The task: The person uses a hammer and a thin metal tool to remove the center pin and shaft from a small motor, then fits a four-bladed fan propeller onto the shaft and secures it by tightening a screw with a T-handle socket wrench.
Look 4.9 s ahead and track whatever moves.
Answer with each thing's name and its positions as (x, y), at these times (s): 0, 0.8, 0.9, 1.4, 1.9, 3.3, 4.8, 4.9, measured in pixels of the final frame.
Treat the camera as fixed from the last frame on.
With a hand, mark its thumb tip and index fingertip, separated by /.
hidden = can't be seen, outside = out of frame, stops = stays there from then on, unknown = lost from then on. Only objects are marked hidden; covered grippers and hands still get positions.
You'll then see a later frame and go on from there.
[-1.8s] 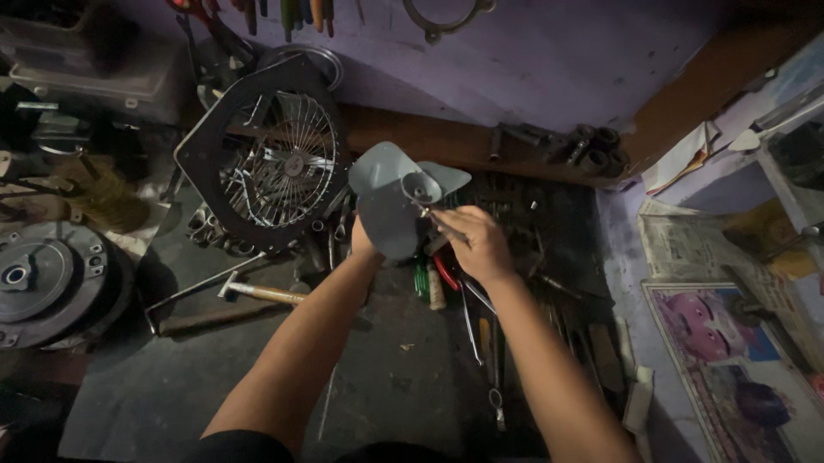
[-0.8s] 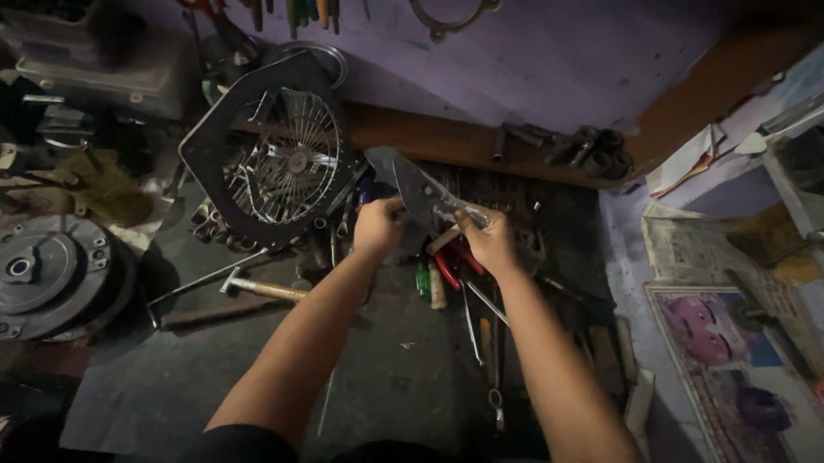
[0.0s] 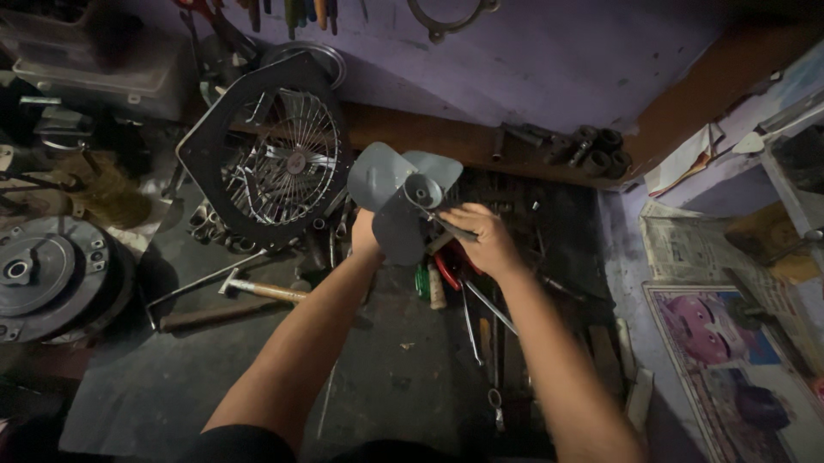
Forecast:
right hand: (449, 230)/(440, 215) (449, 227)/(440, 212) (449, 229)/(441, 215) (438, 238)/(440, 211) (429, 207)/(441, 207) (415, 210)/(427, 172) (442, 243)/(448, 229) (442, 240)/(447, 227)

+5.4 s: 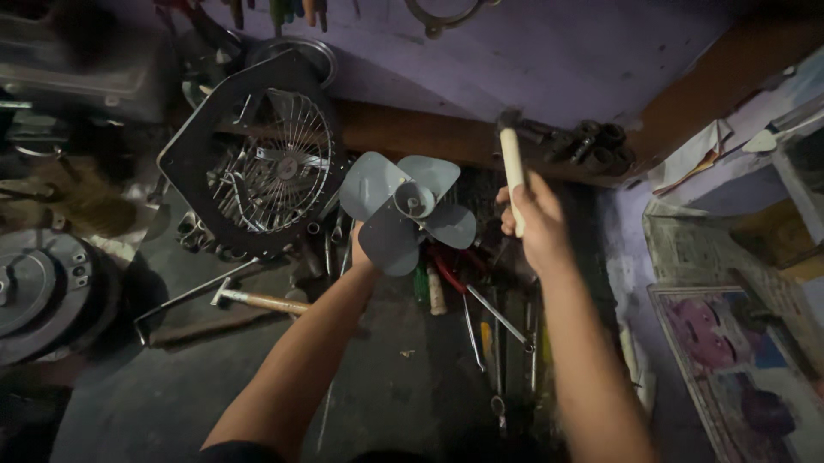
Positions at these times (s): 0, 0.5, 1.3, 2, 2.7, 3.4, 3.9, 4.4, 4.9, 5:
T-handle socket wrench: (196, 291) (196, 291) (196, 291) (173, 297) (433, 280) (412, 292) (387, 297) (401, 300) (397, 294) (396, 294)
white-handled hammer: (512, 174) (496, 185) hidden hidden hidden hidden hidden hidden hidden hidden
left hand: (404, 219)/(402, 206) (408, 218)/(406, 203) (362, 230)/(354, 216) (334, 264)/(326, 252) (384, 223)/(373, 208) (391, 216)/(377, 201) (392, 207)/(384, 202) (396, 214)/(381, 203) (395, 222)/(378, 208) (395, 224)/(378, 210)
right hand: (519, 191)/(512, 172) (493, 215)/(494, 194) (232, 308)/(216, 304) (200, 280)/(191, 275) (391, 272)/(393, 269) (410, 298)/(402, 296) (401, 293)/(381, 279) (404, 271)/(407, 259) (405, 240)/(394, 240) (407, 238)/(398, 243)

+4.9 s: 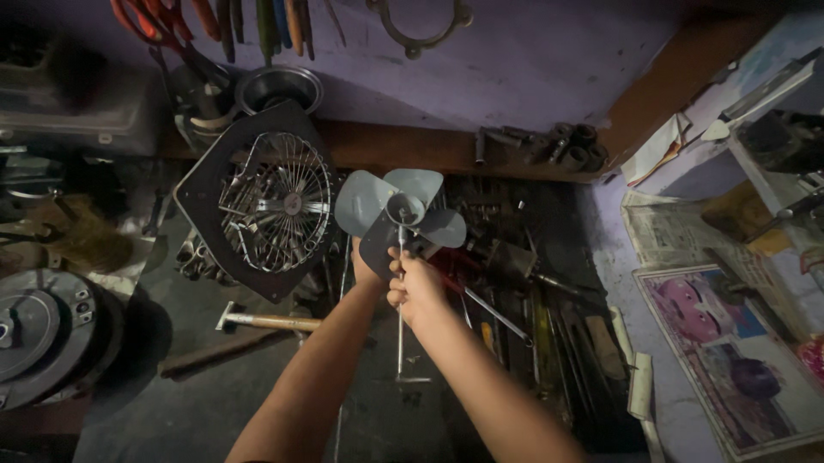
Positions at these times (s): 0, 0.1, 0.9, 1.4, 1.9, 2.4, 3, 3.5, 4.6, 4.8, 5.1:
T-handle socket wrench: (400, 306) (400, 306) (400, 307) (390, 308) (392, 311) (396, 303) (426, 286) (465, 250) (469, 233) (470, 233) (480, 239)
left hand: (392, 237)/(374, 224) (392, 238)/(374, 226) (394, 240)/(374, 225) (387, 243)/(393, 248) (389, 249)/(391, 246) (401, 236)/(396, 215) (392, 233)/(373, 221) (383, 233)/(374, 224) unknown
right hand: (404, 253)/(393, 254) (405, 251)/(397, 256) (403, 244)/(400, 253) (398, 247)/(396, 249) (399, 249)/(388, 252) (371, 392)/(399, 314) (425, 343)/(430, 325) (514, 273)/(516, 263) (517, 230)/(528, 229) (522, 245)/(544, 225) (532, 263)/(535, 231)

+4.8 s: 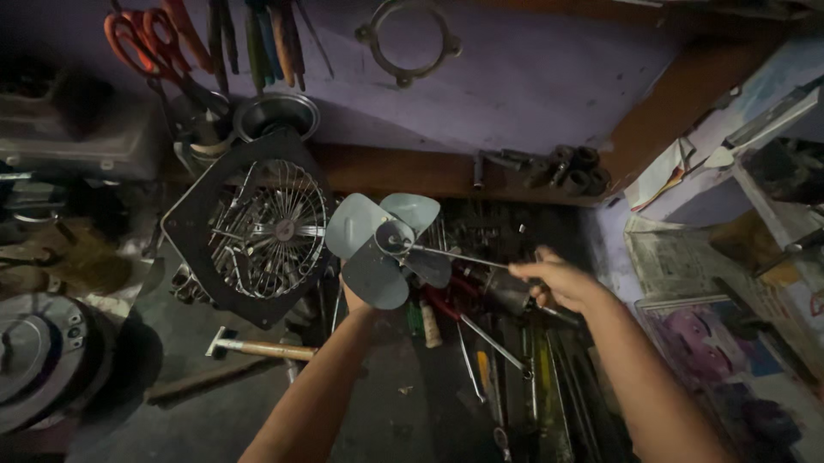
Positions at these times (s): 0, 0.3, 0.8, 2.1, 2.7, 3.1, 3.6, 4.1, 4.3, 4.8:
right hand: (519, 272)/(543, 251) (527, 292)/(529, 259) (520, 262)/(519, 272) (508, 295)/(540, 299) (512, 259)/(532, 246) (513, 269)/(525, 276) (527, 270)/(528, 251) (505, 267)/(504, 279) (505, 275)/(500, 284) (500, 265)/(495, 276)

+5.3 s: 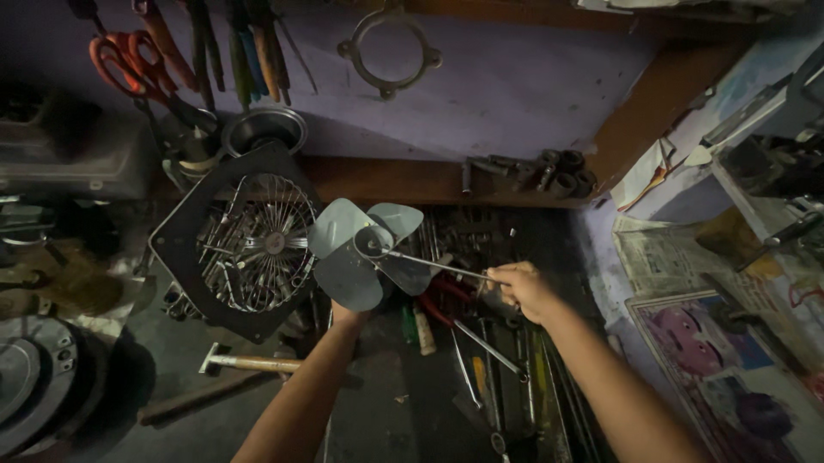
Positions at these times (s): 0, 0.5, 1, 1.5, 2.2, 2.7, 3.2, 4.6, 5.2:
T-handle socket wrench: (448, 268) (453, 287) (541, 273) (555, 287) hidden hidden hidden hidden hidden
left hand: (371, 273)/(369, 265) (363, 270)/(361, 261) (340, 267)/(346, 255) (350, 270)/(353, 255) (355, 276)/(354, 261) (365, 283)/(362, 268) (355, 306)/(358, 289) (356, 275)/(353, 240) (370, 274)/(371, 216)
right hand: (491, 271)/(494, 286) (498, 302)/(487, 311) (580, 298)/(566, 300) (570, 307)/(575, 293) (489, 404)/(466, 358) outside/(352, 456) (448, 338)/(444, 306) (429, 364)/(428, 322) (428, 366)/(432, 325)

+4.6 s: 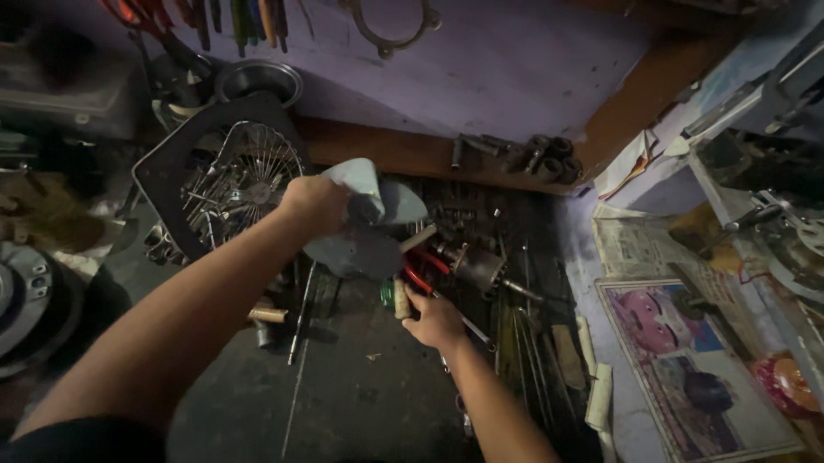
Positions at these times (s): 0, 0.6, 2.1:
left hand: (340, 229)/(340, 195) (354, 228)/(359, 173) (226, 146)/(172, 108)

